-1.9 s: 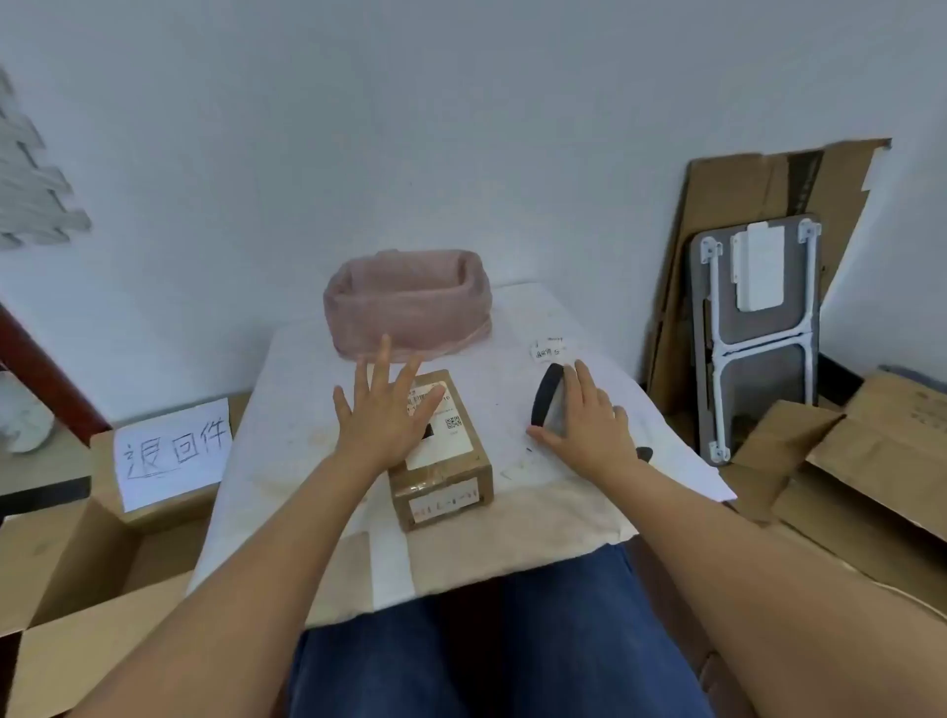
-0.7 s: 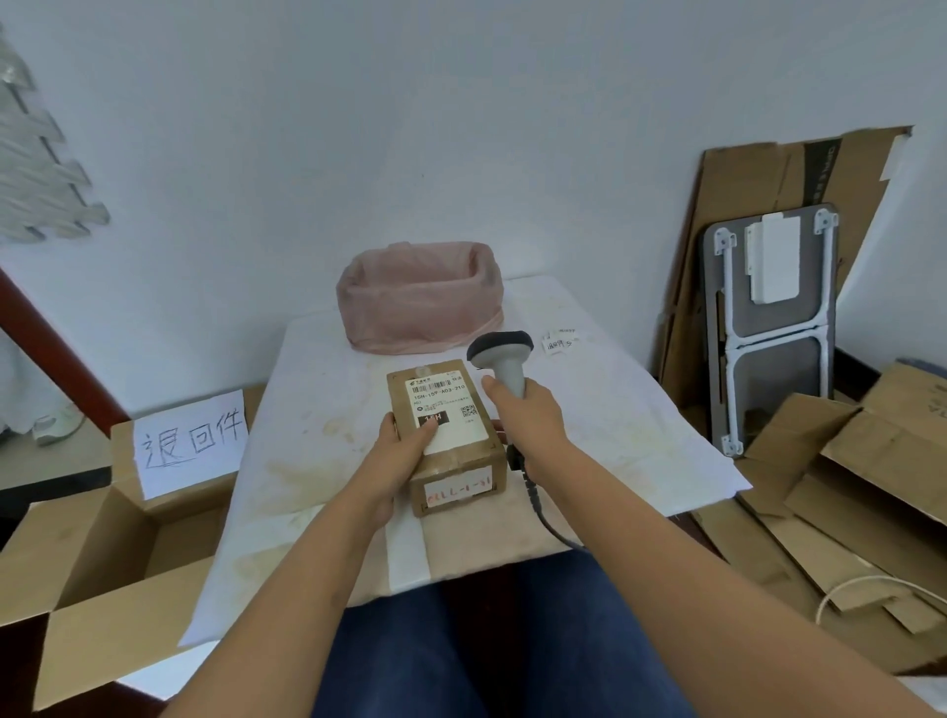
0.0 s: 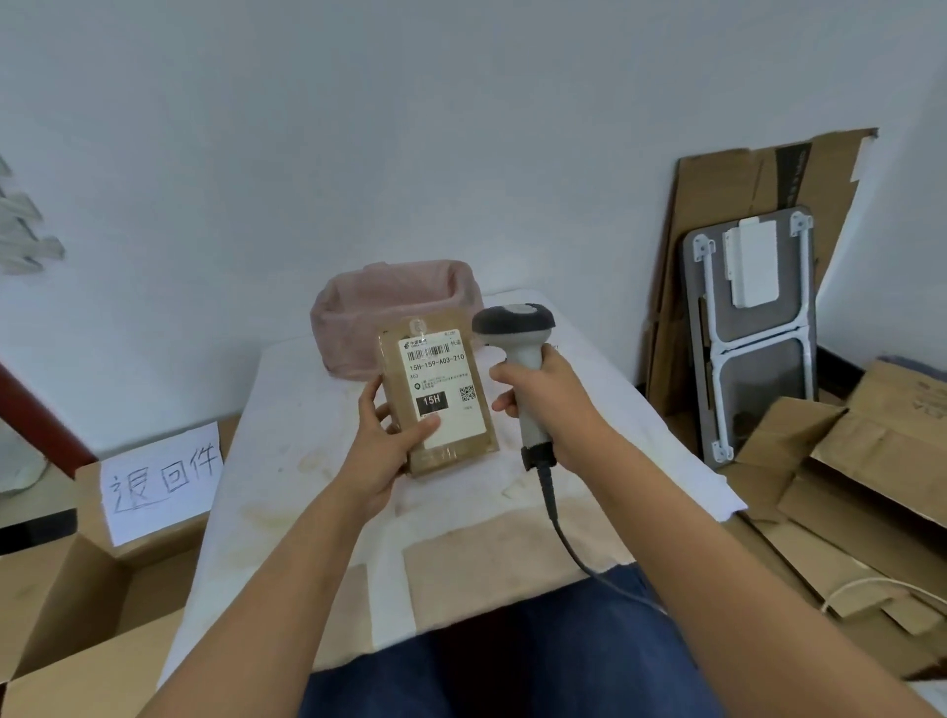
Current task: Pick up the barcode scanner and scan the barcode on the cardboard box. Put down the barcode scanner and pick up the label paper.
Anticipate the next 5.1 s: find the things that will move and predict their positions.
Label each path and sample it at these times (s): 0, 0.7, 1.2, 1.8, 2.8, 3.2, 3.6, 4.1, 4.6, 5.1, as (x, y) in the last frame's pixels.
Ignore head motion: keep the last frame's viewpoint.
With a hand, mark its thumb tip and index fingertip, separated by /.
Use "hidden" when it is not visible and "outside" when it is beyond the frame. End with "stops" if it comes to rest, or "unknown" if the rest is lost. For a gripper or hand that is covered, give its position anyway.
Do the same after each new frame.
small cardboard box: (436, 392) (432, 380) (430, 375) (430, 375) (444, 387) (445, 386) (445, 386) (445, 420) (451, 466) (460, 482)
gray barcode scanner: (522, 358) (485, 422) (491, 430) (491, 429) (529, 387) (558, 418) (559, 418) (559, 415) (572, 423) (572, 423)
left hand: (439, 421)/(388, 375) (448, 423)/(395, 371) (450, 422)/(394, 371) (453, 422)/(396, 370) (451, 420)/(396, 372) (449, 419)/(395, 371) (449, 419)/(397, 372) (444, 439)/(398, 403) (450, 464)/(404, 449) (434, 379)/(417, 360)
right hand: (492, 370)/(501, 361) (462, 433)/(471, 428) (464, 445)/(476, 444) (463, 444)/(478, 446) (505, 405)/(533, 391) (564, 448)/(566, 414) (564, 445)/(567, 414) (520, 429)/(568, 377) (511, 410)/(524, 380) (574, 345)/(559, 335)

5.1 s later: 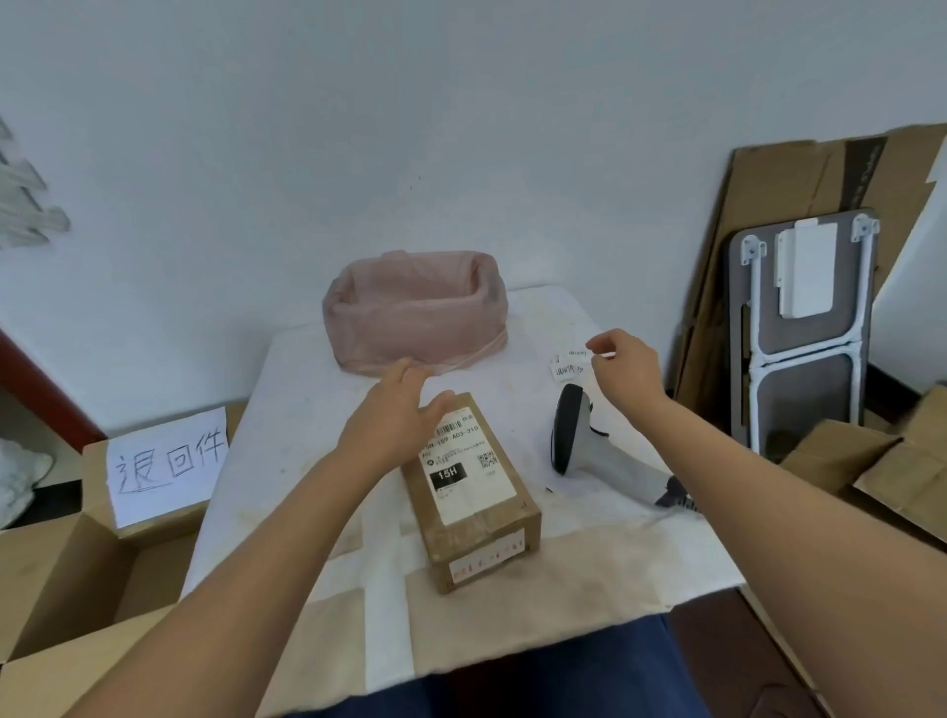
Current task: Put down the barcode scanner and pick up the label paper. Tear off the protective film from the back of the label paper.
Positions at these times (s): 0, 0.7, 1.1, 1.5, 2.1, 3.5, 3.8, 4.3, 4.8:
small white label sticker: (570, 369) (562, 372) (568, 339) (516, 383) (495, 424) (484, 433) stops
left hand: (450, 389)/(432, 365) (480, 364)/(472, 354) (510, 343)/(516, 332) (507, 373)/(504, 376) (479, 430)/(486, 429) (476, 437)/(494, 440) stops
right hand: (607, 358)/(590, 344) (579, 371)/(571, 361) (576, 331)/(573, 331) (527, 373)/(521, 367) (507, 430)/(501, 440) (498, 438)/(490, 430) stops

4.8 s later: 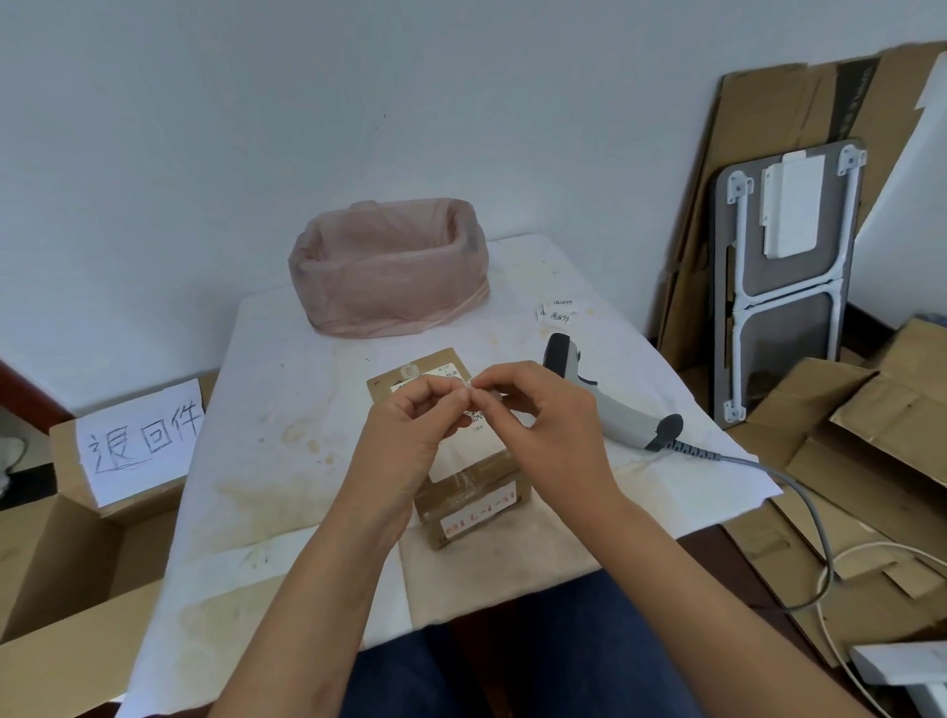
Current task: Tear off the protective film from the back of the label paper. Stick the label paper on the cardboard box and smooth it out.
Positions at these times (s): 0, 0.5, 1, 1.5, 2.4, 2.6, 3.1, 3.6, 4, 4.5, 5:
small white label sticker: (469, 386) (472, 394) (487, 365) (512, 278) (496, 271) (485, 286) (454, 361) (442, 391) (442, 397) (442, 408) (444, 408)
white label backing film: hidden (463, 400) (458, 375) (419, 260) hidden hidden hidden hidden hidden hidden hidden
left hand: (464, 387)/(477, 393) (463, 393)/(468, 403) (451, 390)/(457, 406) (399, 268)/(401, 280) (424, 226)/(434, 228) (444, 269)/(452, 263) (427, 337)/(442, 370) (431, 367)/(441, 392) (427, 392)/(428, 404) stops
right hand: (477, 387)/(475, 381) (481, 389)/(474, 393) (507, 366)/(495, 369) (529, 284)/(523, 284) (516, 279)/(507, 277) (506, 290)/(495, 294) (466, 352)/(465, 354) (453, 397)/(454, 396) (462, 394)/(459, 390) (461, 403)/(456, 400) (461, 398)/(454, 396)

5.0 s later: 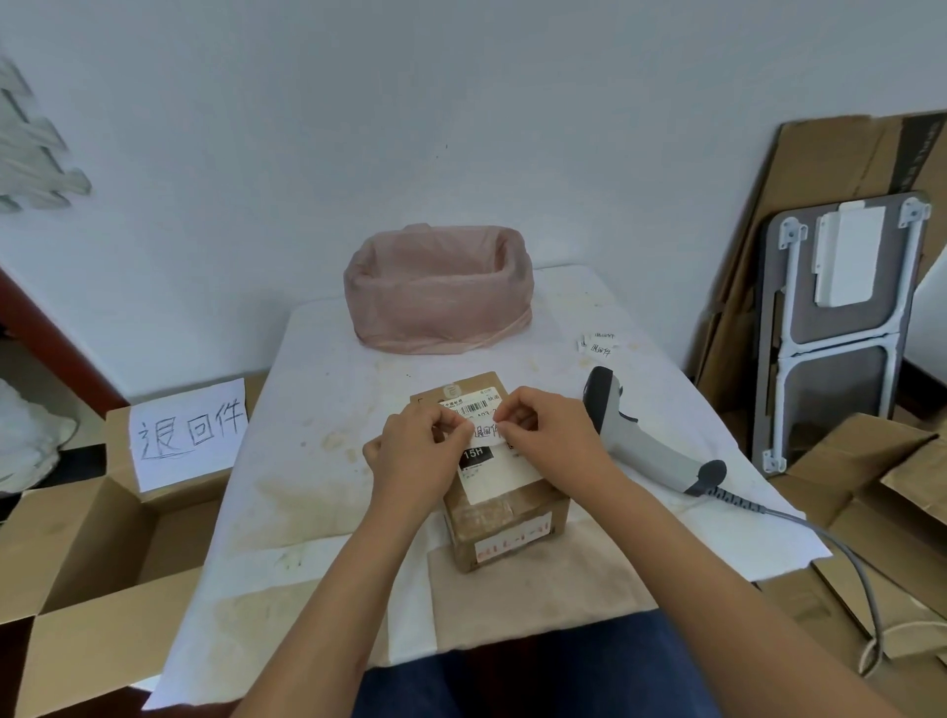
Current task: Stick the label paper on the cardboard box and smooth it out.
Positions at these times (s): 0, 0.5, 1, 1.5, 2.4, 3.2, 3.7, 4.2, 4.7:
left hand: (466, 417)/(466, 430) (468, 417)/(466, 427) (465, 416)/(465, 426) (465, 417)/(464, 425) (468, 420)/(471, 404) (469, 424)/(468, 420) (463, 434)/(465, 434) (462, 436)/(460, 431) (460, 434)/(460, 426)
right hand: (501, 422)/(495, 420) (502, 418)/(493, 416) (496, 420)/(489, 417) (495, 424)/(489, 411) (495, 424)/(486, 411) (495, 423)/(487, 411) (483, 426)/(490, 409) (496, 431)/(493, 404) (504, 425)/(471, 414)

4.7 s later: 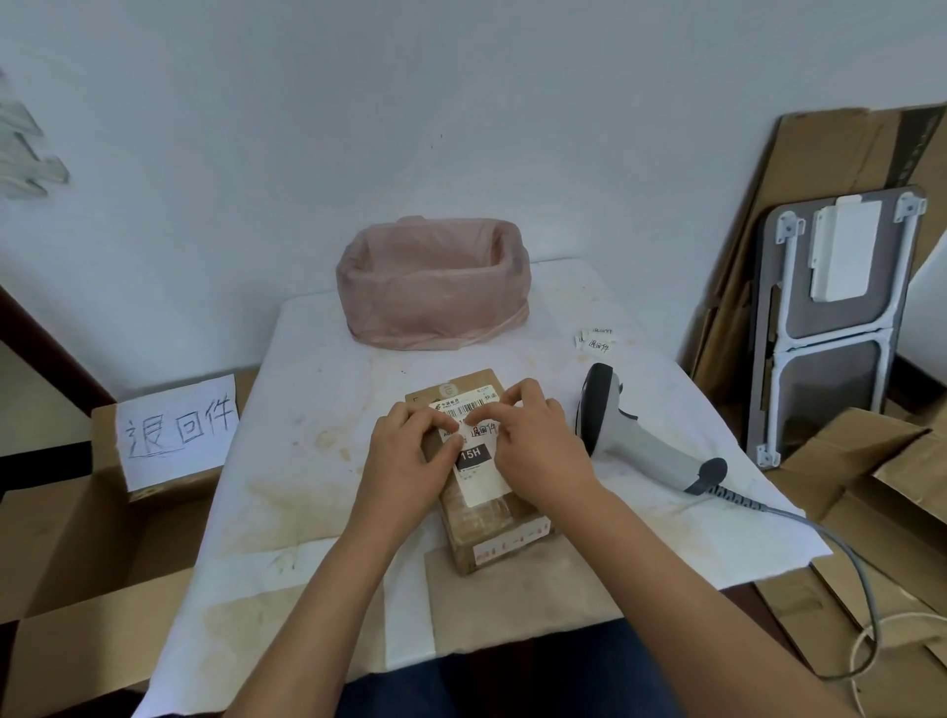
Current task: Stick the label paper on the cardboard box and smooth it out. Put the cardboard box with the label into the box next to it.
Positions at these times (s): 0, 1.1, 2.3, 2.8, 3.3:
small cardboard box: (479, 472) (412, 420) (216, 509) (225, 523) (227, 528)
small white label sticker: (478, 429) (418, 401) (221, 488) (230, 505) (230, 526)
left hand: (458, 433)/(457, 425) (401, 446)/(330, 379) (195, 501)/(193, 519) (187, 542)/(176, 520) (215, 557)/(210, 555)
right hand: (502, 423)/(469, 412) (476, 383)/(467, 379) (250, 406)/(234, 410) (238, 412)/(222, 415) (256, 407)/(238, 410)

